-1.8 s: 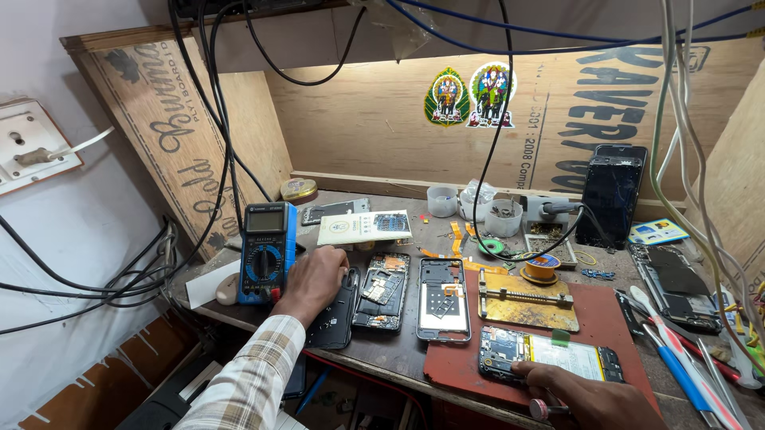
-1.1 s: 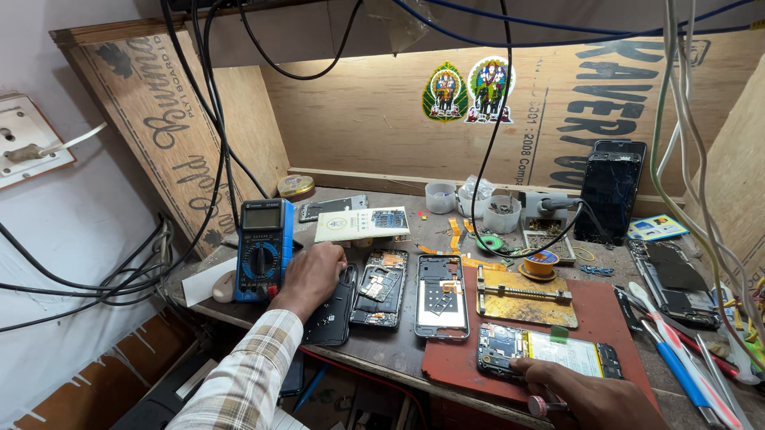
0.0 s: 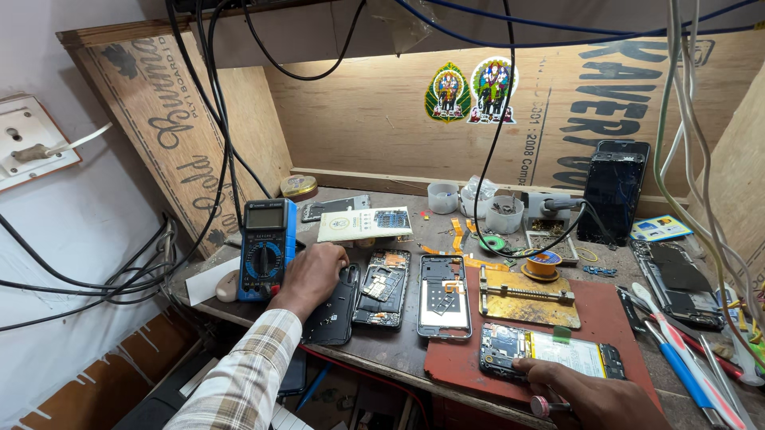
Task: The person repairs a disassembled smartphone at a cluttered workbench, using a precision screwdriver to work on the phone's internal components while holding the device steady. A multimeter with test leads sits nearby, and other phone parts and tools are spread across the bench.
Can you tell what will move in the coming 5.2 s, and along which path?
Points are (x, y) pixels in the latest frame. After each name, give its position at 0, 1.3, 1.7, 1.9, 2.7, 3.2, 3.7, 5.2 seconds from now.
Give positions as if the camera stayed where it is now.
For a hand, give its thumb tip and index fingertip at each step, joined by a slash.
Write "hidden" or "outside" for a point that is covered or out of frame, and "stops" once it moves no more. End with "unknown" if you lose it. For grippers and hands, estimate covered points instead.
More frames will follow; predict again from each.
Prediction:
silver precision screwdriver with pink cap: (551, 407) (567, 415) (568, 403) (580, 400) outside outside outside outside
left hand: (347, 259)/(348, 263) (418, 263)/(416, 259) (511, 341)/(500, 341) (519, 340)/(509, 341) outside/(626, 399) outside/(711, 398) outside outside
right hand: (546, 402)/(533, 375) (563, 415)/(542, 379) (568, 404)/(544, 358) (578, 401)/(553, 356) outside/(667, 418) outside/(743, 427) outside outside

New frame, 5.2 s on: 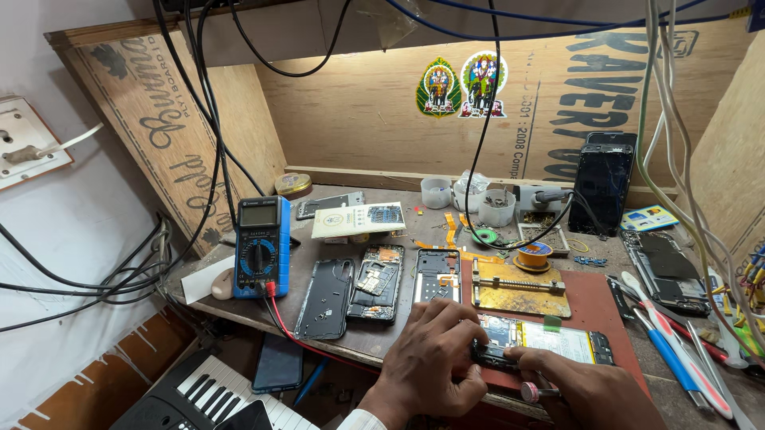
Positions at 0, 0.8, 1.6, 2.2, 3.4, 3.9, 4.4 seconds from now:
silver precision screwdriver with pink cap: (543, 393) (544, 393) (581, 391) (656, 359) hidden outside (616, 351)
left hand: (472, 375)/(476, 344) (469, 370)/(477, 329) (489, 368)/(516, 343) (536, 362)/(565, 326) unknown
right hand: (536, 391)/(517, 357) (540, 392)/(521, 356) (575, 394)/(551, 346) (624, 364)/(623, 318) unknown

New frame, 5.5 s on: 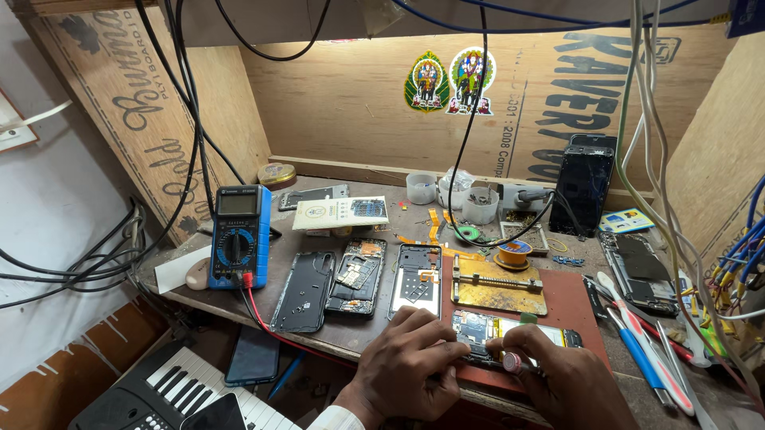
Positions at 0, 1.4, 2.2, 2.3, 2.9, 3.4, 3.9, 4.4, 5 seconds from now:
silver precision screwdriver with pink cap: (522, 364) (561, 370) (562, 374) (560, 373) (559, 370) (543, 367) (517, 359) (510, 356) (515, 360)
left hand: (447, 372)/(461, 352) (458, 371)/(482, 349) (467, 375)/(479, 357) (468, 375)/(480, 357) (463, 396)/(514, 349) (454, 392)/(490, 360) (448, 400)/(476, 362) (445, 393)/(476, 354) (449, 393)/(484, 350)
right hand: (504, 360)/(498, 339) (538, 368)/(522, 335) (543, 378)/(522, 339) (545, 379)/(522, 340) (541, 374)/(525, 335) (525, 372)/(520, 346) (516, 374)/(505, 355) (516, 371)/(504, 356) (522, 379)/(521, 362)

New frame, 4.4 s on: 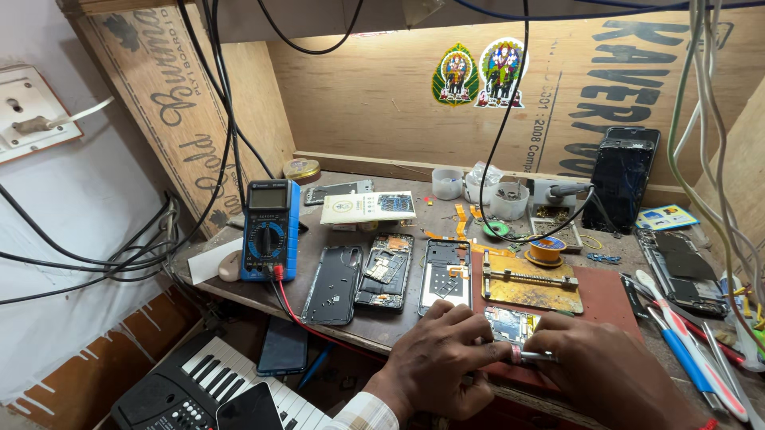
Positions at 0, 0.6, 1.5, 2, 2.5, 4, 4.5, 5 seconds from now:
silver precision screwdriver with pink cap: (534, 356) (540, 360) (555, 332) (559, 340) (566, 355) (606, 290) (600, 301) (597, 300)
left hand: (483, 386)/(509, 354) (489, 385)/(517, 351) (493, 386)/(524, 351) (492, 384)/(526, 345) (494, 380)/(529, 344) (505, 369)/(537, 334) stops
right hand: (540, 368)/(529, 356) (546, 375)/(544, 361) (557, 347)/(557, 330) (550, 355)/(543, 330) (562, 372)/(551, 348) (599, 300)/(642, 244) (590, 304)/(630, 255) (588, 303)/(625, 252)

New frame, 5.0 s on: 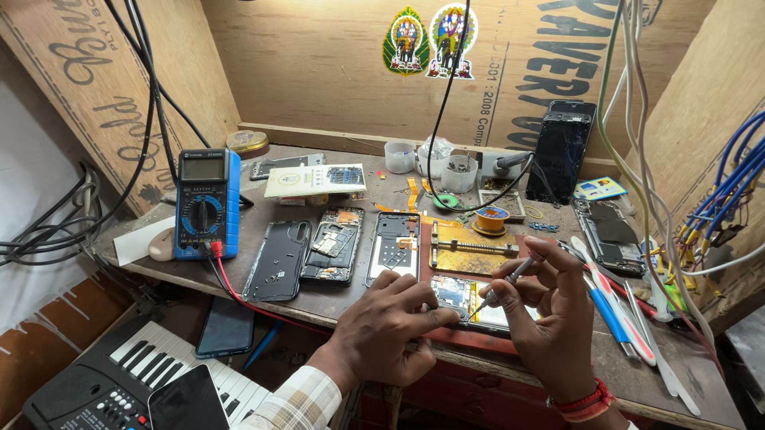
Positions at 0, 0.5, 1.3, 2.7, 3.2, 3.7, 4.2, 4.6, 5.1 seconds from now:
silver precision screwdriver with pink cap: (503, 284) (496, 283) (477, 292) (478, 280) (479, 280) (480, 284) stops
right hand: (496, 287)/(527, 241) (487, 293)/(515, 242) (474, 308)/(490, 258) (471, 303)/(493, 242) (474, 299)/(495, 242) (467, 303)/(492, 245) (466, 311)/(486, 251) stops

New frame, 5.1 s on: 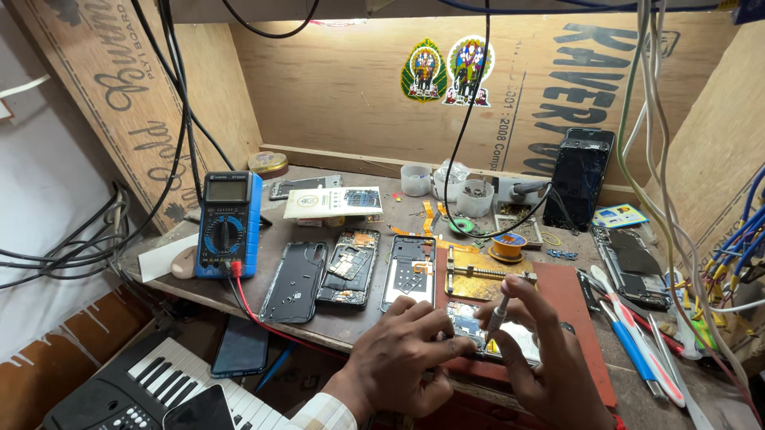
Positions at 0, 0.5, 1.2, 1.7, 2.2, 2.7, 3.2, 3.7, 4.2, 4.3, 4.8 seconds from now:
left hand: (440, 385)/(467, 351) (439, 384)/(465, 351) (438, 382)/(465, 351) (439, 384)/(464, 353) (439, 386)/(465, 352) (437, 379)/(465, 351) (428, 361)/(445, 331) stops
right hand: (491, 343)/(509, 284) (487, 340)/(509, 283) (489, 340)/(510, 281) (490, 340)/(510, 279) (500, 337)/(511, 283) (494, 333)/(519, 278) (503, 325)/(527, 266) (496, 328)/(510, 270) (493, 328)/(504, 267) (493, 327)/(507, 268) (491, 331)/(500, 269)

